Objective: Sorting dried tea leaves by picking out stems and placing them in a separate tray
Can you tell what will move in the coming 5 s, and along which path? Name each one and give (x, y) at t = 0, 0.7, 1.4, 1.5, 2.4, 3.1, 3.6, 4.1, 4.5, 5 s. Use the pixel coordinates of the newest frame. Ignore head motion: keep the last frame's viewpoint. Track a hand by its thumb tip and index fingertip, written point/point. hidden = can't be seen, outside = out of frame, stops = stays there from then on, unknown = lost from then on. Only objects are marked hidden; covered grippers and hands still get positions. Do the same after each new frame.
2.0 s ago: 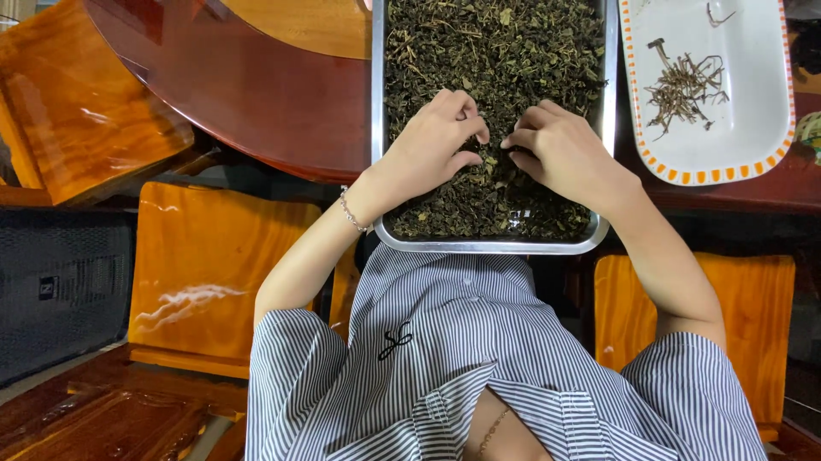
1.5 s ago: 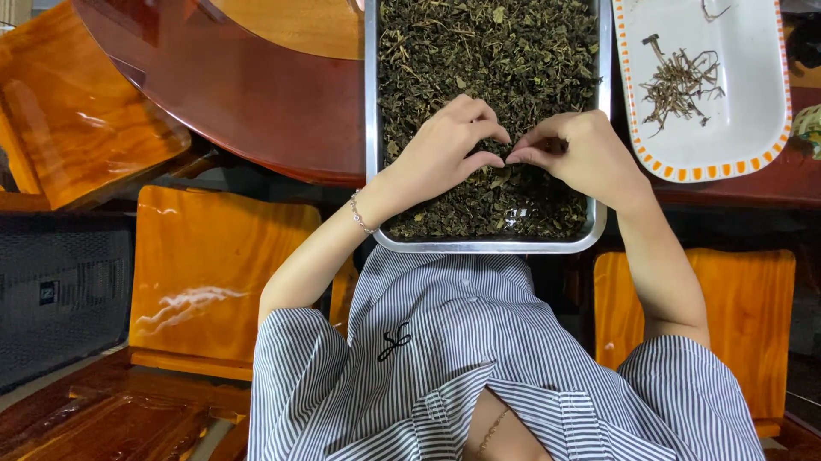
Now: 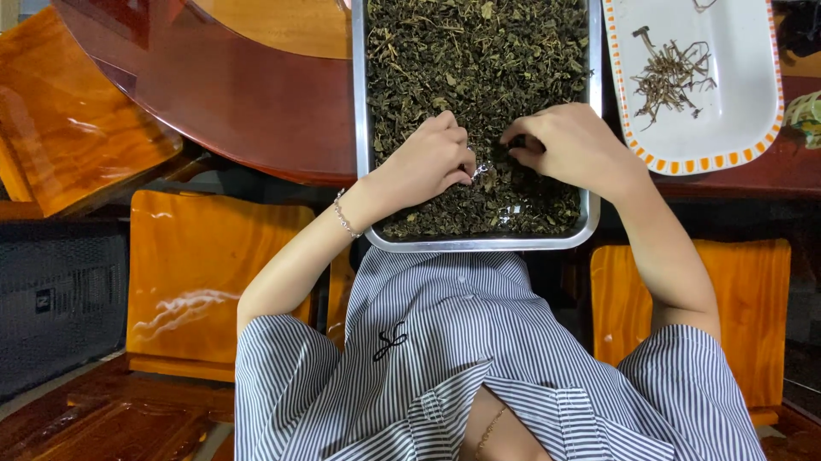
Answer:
thin brown tea stem: hidden (495, 138) (642, 81) hidden hidden hidden hidden hidden hidden hidden
thin brown tea stem: hidden hidden hidden hidden hidden (530, 123) (575, 107) hidden hidden hidden
left hand: (471, 180)/(464, 175) (489, 138)/(483, 140) (466, 177)/(471, 157) (461, 172)/(464, 161) (448, 152)/(451, 138) (475, 182)/(498, 179) (492, 175)/(514, 141) (472, 162)/(476, 148) (472, 163)/(473, 146) (471, 163)/(468, 147)
right hand: (514, 156)/(511, 143) (503, 150)/(499, 137) (646, 75)/(672, 89) (643, 55)/(664, 69) (471, 129)/(471, 126) (532, 126)/(531, 122) (580, 114)/(584, 101) (534, 123)/(530, 117) (499, 141)/(497, 131) (495, 141)/(508, 139)

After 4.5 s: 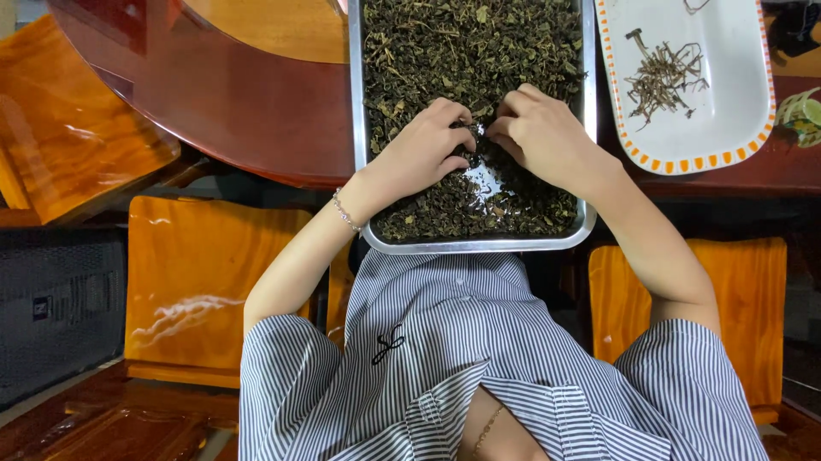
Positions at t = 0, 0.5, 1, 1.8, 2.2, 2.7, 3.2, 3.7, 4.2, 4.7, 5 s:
thin brown tea stem: hidden hidden (496, 141) (675, 76) hidden hidden hidden hidden hidden hidden hidden
left hand: (468, 166)/(469, 149) (467, 166)/(464, 150) (466, 166)/(462, 152) (470, 180)/(475, 152) (468, 177)/(477, 154) (484, 160)/(485, 125) (461, 142)/(468, 127) (439, 227)/(462, 170) (445, 141)/(461, 131) (444, 125)/(455, 95) (433, 119)/(451, 88)
right hand: (494, 144)/(492, 135) (490, 144)/(503, 142) (502, 143)/(501, 138) (695, 84)/(675, 73) (628, 123)/(640, 83) (497, 160)/(496, 145) (529, 139)/(531, 83) (533, 218)/(512, 128) (503, 151)/(497, 134) (474, 160)/(464, 153) (449, 149)/(452, 133)

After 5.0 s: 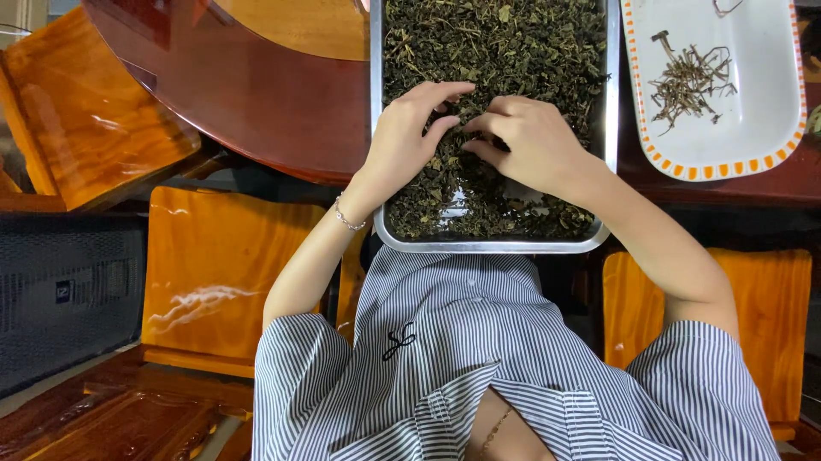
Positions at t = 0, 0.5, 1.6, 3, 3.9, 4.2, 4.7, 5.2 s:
thin brown tea stem: hidden hidden hidden hidden hidden (473, 143) (486, 141) (493, 133)
left hand: (451, 116)/(471, 84) (476, 134)/(480, 120) (483, 128)/(488, 127) (467, 157)/(461, 154) (456, 150)/(450, 146) (467, 137)/(461, 139) (479, 139)/(481, 137) (470, 126)/(484, 116)
right hand: (466, 147)/(469, 130) (497, 117)/(500, 117) (502, 137)/(508, 105) (756, 73)/(745, 53) (486, 148)/(488, 141) (480, 147)/(482, 138) (491, 143)/(495, 145) (508, 130)/(506, 135)

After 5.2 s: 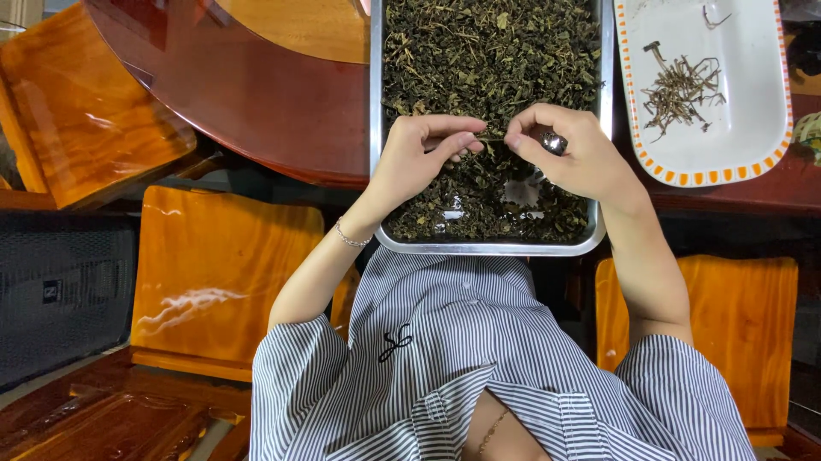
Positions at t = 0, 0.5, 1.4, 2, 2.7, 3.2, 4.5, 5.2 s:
thin brown tea stem: (493, 138) (494, 143) (492, 144) (580, 110) hidden hidden hidden hidden
left hand: (471, 131)/(485, 122) (482, 141)/(491, 116) (485, 147)/(493, 138) (485, 163)/(487, 105) (471, 174)/(475, 166) (471, 152)/(489, 131) (490, 155)/(486, 153) (488, 177)/(486, 167)
right hand: (508, 135)/(506, 141) (499, 141)/(498, 142) (490, 144)/(491, 133) (594, 100)/(592, 106) (539, 109)/(536, 94) (526, 116)/(523, 111) (513, 160)/(516, 155) (514, 167)/(516, 157)

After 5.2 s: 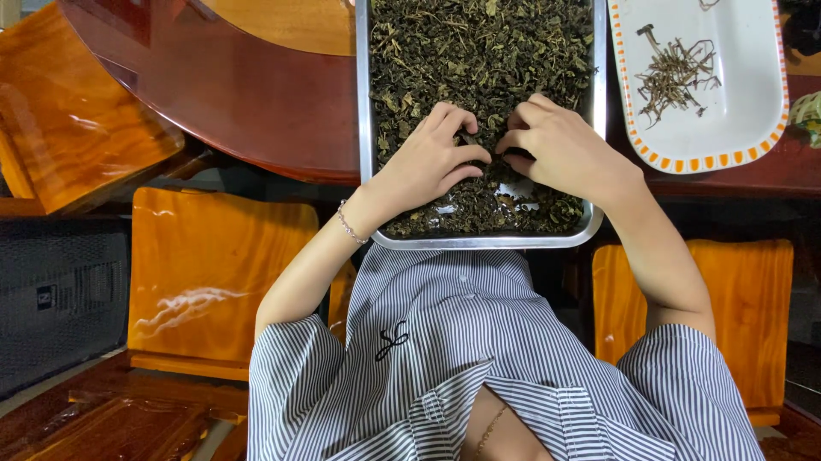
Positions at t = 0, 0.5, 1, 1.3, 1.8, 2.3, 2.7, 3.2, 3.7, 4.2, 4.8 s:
thin brown tea stem: hidden (504, 151) (520, 129) hidden hidden hidden hidden hidden hidden hidden hidden
thin brown tea stem: hidden hidden hidden hidden hidden hidden (501, 151) (521, 131) (523, 153) (519, 154) hidden
left hand: (481, 170)/(479, 161) (486, 159)/(482, 150) (493, 169)/(496, 144) (502, 206)/(500, 187) (495, 173)/(478, 170) (495, 166)/(503, 138) (501, 163)/(499, 151) (489, 150)/(491, 149) (490, 155)/(492, 154) (499, 157)/(502, 151) (501, 158)/(506, 150)
right hand: (507, 159)/(509, 149) (505, 156)/(510, 144) (539, 130)/(527, 123) (710, 71)/(691, 48) (558, 114)/(554, 106) (516, 164)/(520, 154) (508, 148)/(506, 144) (531, 127)/(522, 125) (525, 150)/(514, 125) (526, 159)/(517, 123) (505, 162)/(504, 106)

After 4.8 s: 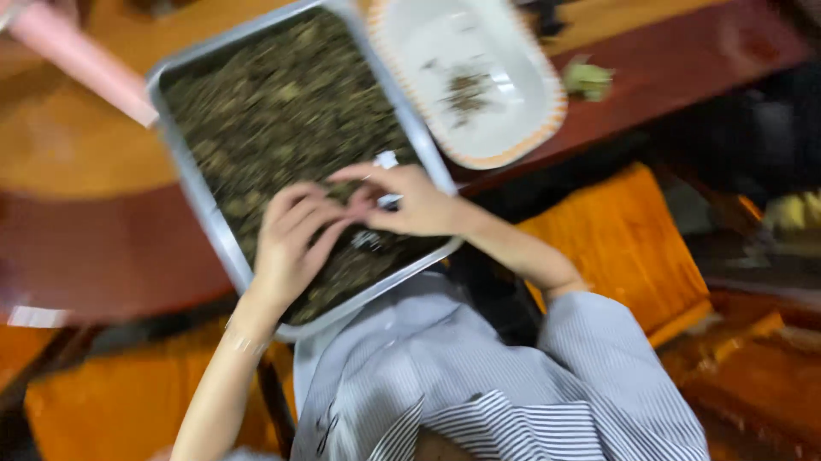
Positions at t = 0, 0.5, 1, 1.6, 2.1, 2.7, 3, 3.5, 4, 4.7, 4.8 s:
thin brown tea stem: hidden hidden hidden hidden hidden hidden (373, 215) (366, 208) (459, 102) hidden hidden
right hand: (359, 219)/(333, 177) (355, 206)/(331, 173) (368, 209)/(346, 199) (377, 194)/(356, 178) (511, 79)/(516, 68) (384, 206)/(390, 207) (378, 217)/(377, 214) (376, 207)/(371, 206) (464, 97)/(466, 102) (368, 265)/(365, 258) (367, 259)/(369, 257)

